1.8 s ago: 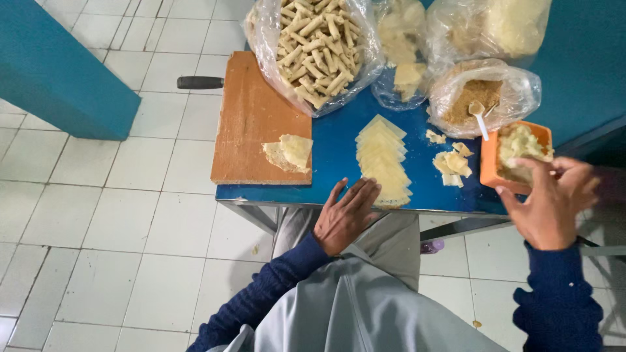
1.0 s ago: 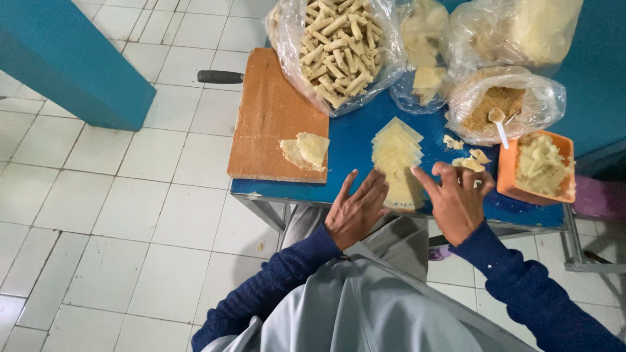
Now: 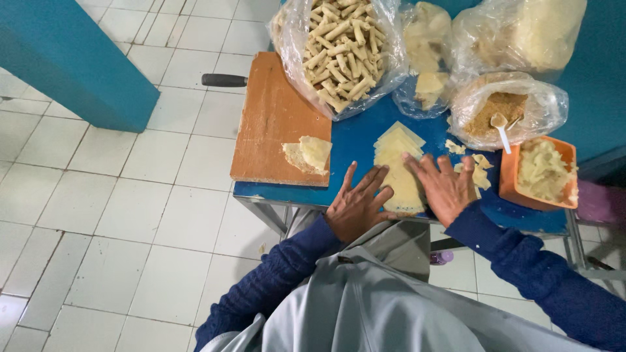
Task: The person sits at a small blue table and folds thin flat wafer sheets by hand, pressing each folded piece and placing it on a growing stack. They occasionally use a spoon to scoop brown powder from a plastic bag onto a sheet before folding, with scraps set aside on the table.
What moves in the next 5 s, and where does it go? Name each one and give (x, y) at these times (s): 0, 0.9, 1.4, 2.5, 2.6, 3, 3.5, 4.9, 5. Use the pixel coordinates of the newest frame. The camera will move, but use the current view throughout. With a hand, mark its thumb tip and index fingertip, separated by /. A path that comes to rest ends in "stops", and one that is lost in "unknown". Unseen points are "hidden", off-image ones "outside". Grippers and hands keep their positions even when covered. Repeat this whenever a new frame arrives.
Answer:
left hand: (396, 217)/(387, 192) (393, 183)/(388, 163) (398, 185)/(387, 162) (399, 186)/(387, 163) (399, 186)/(386, 164) (398, 186)/(387, 162) (379, 210)/(386, 185) (391, 220)/(390, 191) (391, 220)/(390, 190)
right hand: (435, 178)/(409, 153) (432, 166)/(396, 153) (432, 143)/(396, 127) (426, 136)/(398, 121) (428, 135)/(405, 119) (427, 149)/(400, 132) (428, 209)/(403, 179) (517, 239)/(532, 201) (514, 244)/(529, 207)

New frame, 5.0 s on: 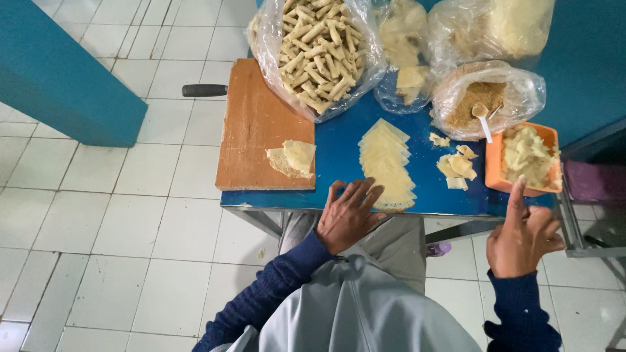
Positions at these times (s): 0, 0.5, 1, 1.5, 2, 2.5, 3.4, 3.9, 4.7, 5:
white plastic spoon: (483, 119) (483, 119) (483, 119) (481, 119) (468, 122) (477, 118) (434, 163) (406, 191) (409, 191) (482, 121)
left hand: (384, 216)/(380, 187) (382, 218)/(379, 187) (381, 219)/(379, 187) (383, 218)/(378, 186) (383, 218)/(379, 187) (380, 215)/(377, 185) (415, 228)/(451, 214) (372, 196)/(365, 188) (378, 192)/(374, 192) (377, 192)/(376, 185)
right hand: (509, 230)/(520, 192) (528, 203)/(537, 186) (502, 218)/(485, 199) (485, 136)/(494, 129) (477, 135)/(479, 133) (493, 131)/(489, 132) (464, 181)/(454, 172) (437, 200)/(428, 190) (447, 204)/(439, 194) (500, 136)/(496, 127)

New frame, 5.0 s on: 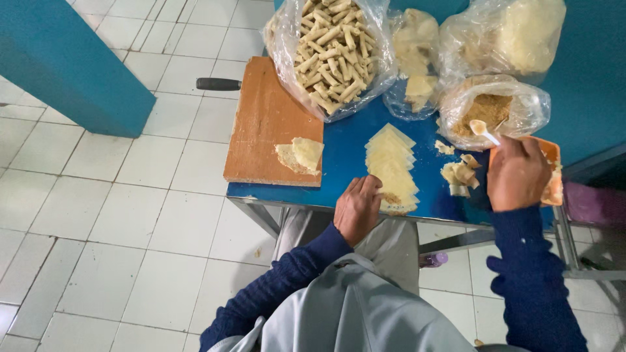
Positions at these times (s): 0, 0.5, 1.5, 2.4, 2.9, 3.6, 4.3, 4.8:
thin pale wafer sheet: (394, 198) (395, 199) (394, 201) (394, 192) (390, 194) (390, 190) (389, 191) (391, 174)
left hand: (379, 195)/(378, 188) (381, 199)/(381, 184) (388, 219)/(388, 192) (385, 196)/(386, 193) (388, 202)/(388, 195) (386, 189)/(385, 188) (387, 204)/(386, 186) (386, 219)/(392, 194)
right hand: (502, 149)/(499, 140) (417, 211)/(422, 201) (413, 207)/(419, 191) (402, 192)/(402, 185) (396, 201)/(394, 191) (396, 198)/(397, 189) (407, 195)/(397, 174) (396, 184)/(390, 155)

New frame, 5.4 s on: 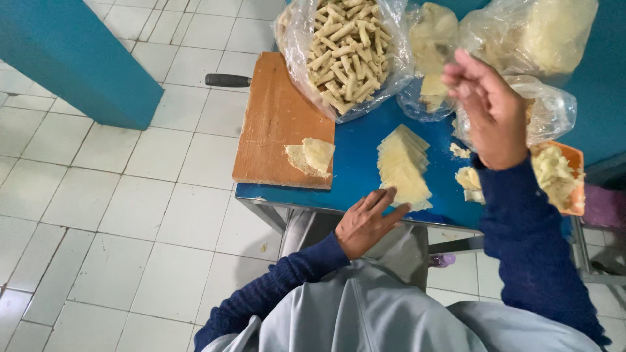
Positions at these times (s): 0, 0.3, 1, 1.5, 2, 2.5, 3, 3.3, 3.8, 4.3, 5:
white plastic spoon: (493, 141) (493, 141) (493, 141) (493, 141) (487, 135) (488, 124) (491, 126) (501, 147) (425, 202) (418, 200) (499, 121)
left hand: (396, 225)/(408, 204) (390, 224)/(396, 207) (383, 198)/(382, 189) (393, 195)/(393, 191) (391, 199)/(385, 184) (389, 198)/(378, 186) (387, 200)/(380, 191) (384, 197)/(376, 184) (386, 200)/(378, 189) (381, 195)/(381, 192) (389, 197)/(390, 189)
right hand: (462, 87)/(461, 56) (479, 190)/(480, 184) (407, 195)/(412, 193) (421, 207)/(430, 204) (488, 156)/(501, 145) (496, 140)/(494, 139) (500, 141)/(501, 135) (516, 171)/(516, 164) (450, 220)/(444, 208) (456, 231)/(436, 209) (506, 145)/(507, 137)

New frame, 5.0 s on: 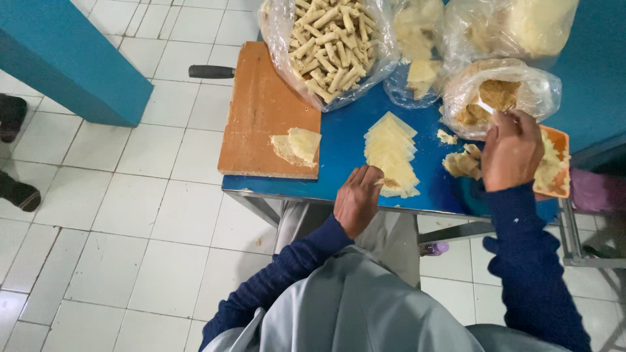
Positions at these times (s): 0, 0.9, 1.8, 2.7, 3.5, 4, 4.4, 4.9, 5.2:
white plastic spoon: (485, 106) (478, 118) stops
thin pale wafer sheet: (395, 182) (394, 184) (395, 176) (391, 175) (390, 171) (388, 161) (373, 47) (365, 64) (365, 64)
left hand: (379, 185)/(380, 177) (383, 183)/(385, 168) (386, 177)/(389, 174) (388, 177)/(386, 175) (385, 186)/(384, 171) (384, 200)/(390, 180) (383, 206)/(397, 184) (380, 200)/(389, 187) (307, 140)/(310, 124)
right hand: (494, 130)/(494, 122) (416, 188)/(413, 181) (402, 177)/(402, 172) (396, 180)/(397, 172) (407, 185)/(394, 168) (393, 167)/(386, 139) (425, 68)/(426, 40) (493, 142)/(496, 132) (468, 136)/(473, 126)

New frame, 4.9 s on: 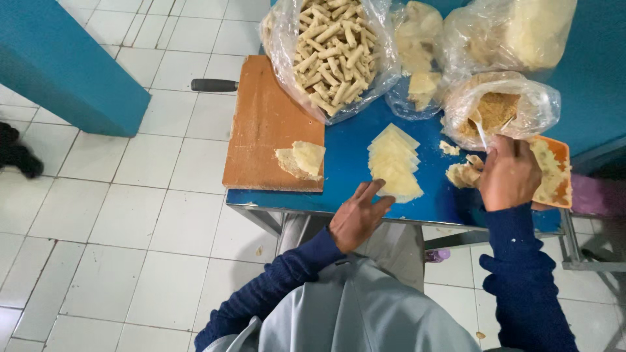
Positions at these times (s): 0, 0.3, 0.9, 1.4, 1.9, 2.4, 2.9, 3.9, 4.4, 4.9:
torn wafer piece: (308, 156) (317, 158) (325, 147) (374, 168) (390, 176) (373, 182) (386, 189) (405, 213) (390, 195) (400, 191)
ragged wafer scrap: (287, 161) (297, 162) (320, 163) (362, 186) (378, 192) (386, 191) (465, 164) (465, 162) (465, 162) hidden
left hand: (384, 211)/(392, 198) (311, 152)/(313, 136) (319, 141)/(315, 137) (364, 175)/(365, 158) (375, 188)/(372, 154) (375, 191)/(370, 155) (375, 195)/(381, 154) (389, 230)/(395, 222) (377, 196)/(374, 180) (387, 218)/(390, 199)
right hand: (494, 151)/(497, 142) (470, 146)/(475, 136) (388, 163)/(383, 148) (391, 162)/(391, 161) (410, 165)/(415, 159) (386, 184)/(395, 176) (477, 167)/(479, 153) (411, 203)/(412, 196) (395, 184)/(411, 165) (449, 169)/(447, 163)

